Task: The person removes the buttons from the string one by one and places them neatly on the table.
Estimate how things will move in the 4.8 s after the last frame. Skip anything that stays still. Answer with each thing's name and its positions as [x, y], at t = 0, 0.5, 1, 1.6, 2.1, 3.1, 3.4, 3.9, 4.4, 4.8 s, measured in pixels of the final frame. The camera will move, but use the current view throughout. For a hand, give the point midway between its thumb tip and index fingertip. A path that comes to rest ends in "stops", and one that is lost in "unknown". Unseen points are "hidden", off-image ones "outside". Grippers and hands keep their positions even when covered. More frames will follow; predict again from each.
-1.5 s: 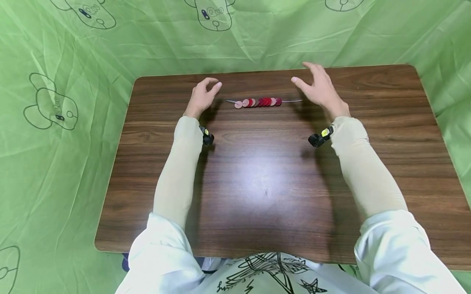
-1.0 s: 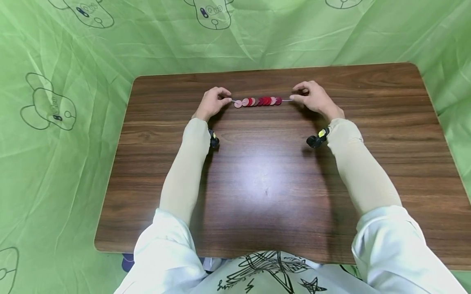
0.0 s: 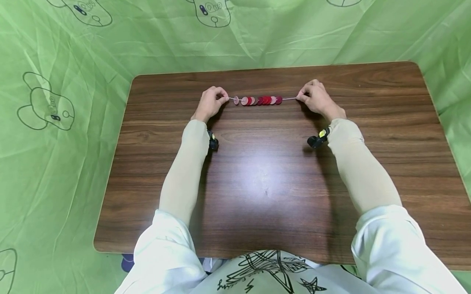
right hand: [299, 96] [302, 93] [301, 94] [299, 96] [297, 97] [279, 94] [277, 96] [277, 96] [278, 96] [281, 94]

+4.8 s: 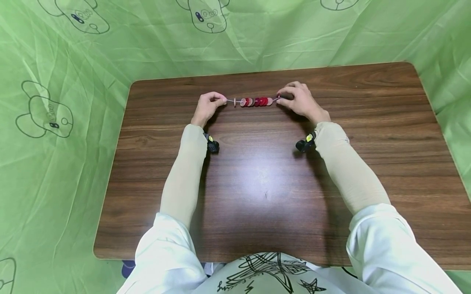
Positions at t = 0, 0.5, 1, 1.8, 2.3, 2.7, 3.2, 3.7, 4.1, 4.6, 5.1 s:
dark magenta button: [279, 96] [284, 95] [290, 94] [300, 92] [300, 92] [290, 94] [274, 103] [258, 114] [247, 121] stops
right hand: [278, 96] [284, 94] [290, 93] [299, 91] [301, 91] [291, 94] [275, 102] [258, 115] [246, 122] stops

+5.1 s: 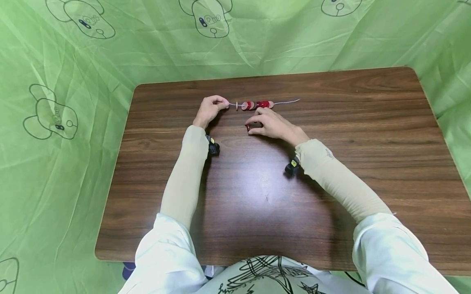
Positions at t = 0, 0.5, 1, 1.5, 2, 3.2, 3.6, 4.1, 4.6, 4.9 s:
light pink button: [271, 105] [271, 105] [271, 105] [271, 105] [271, 105] [273, 105] [277, 105] [283, 104] [291, 101] [293, 100]
right hand: [246, 128] [247, 128] [244, 128] [258, 103] [269, 104] [272, 104] [277, 103] [283, 102] [291, 100] [293, 99]

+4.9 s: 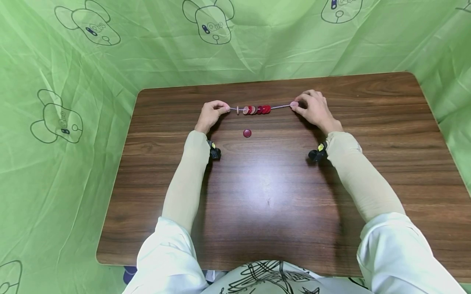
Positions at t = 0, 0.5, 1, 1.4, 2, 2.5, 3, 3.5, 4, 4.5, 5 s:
light pink button: [294, 105] [298, 103] [302, 104] [304, 103] [303, 104] [291, 104] [275, 110] [265, 119] [258, 128] [257, 132] [257, 133]
right hand: [294, 103] [298, 102] [302, 102] [305, 100] [304, 102] [292, 104] [275, 110] [265, 118] [258, 128] [256, 131] [256, 131]

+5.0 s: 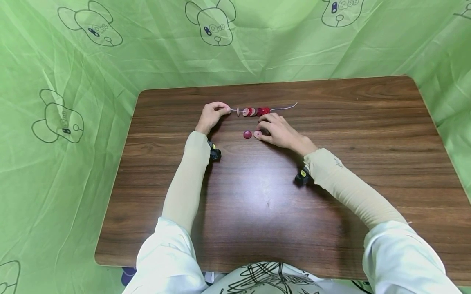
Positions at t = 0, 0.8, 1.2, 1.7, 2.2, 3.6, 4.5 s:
bright red button: [267, 110] [267, 110] [267, 110] [267, 110] [268, 111] [285, 109] [293, 109]
right hand: [256, 133] [263, 117] [266, 112] [266, 110] [266, 111] [285, 109] [294, 108]

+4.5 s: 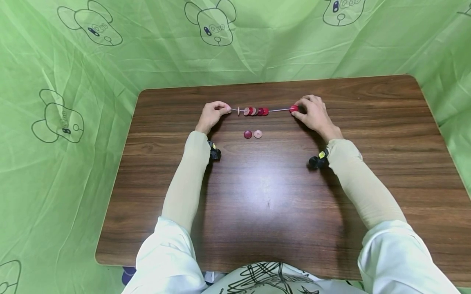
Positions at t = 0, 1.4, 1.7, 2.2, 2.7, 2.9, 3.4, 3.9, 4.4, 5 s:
bright red button: [294, 109] [302, 108] [304, 108] [298, 108] [284, 112] [277, 115] [266, 121] [259, 126] [250, 135] [247, 144]
right hand: [294, 108] [303, 108] [305, 107] [300, 108] [284, 112] [277, 114] [265, 122] [257, 128] [250, 135] [246, 144]

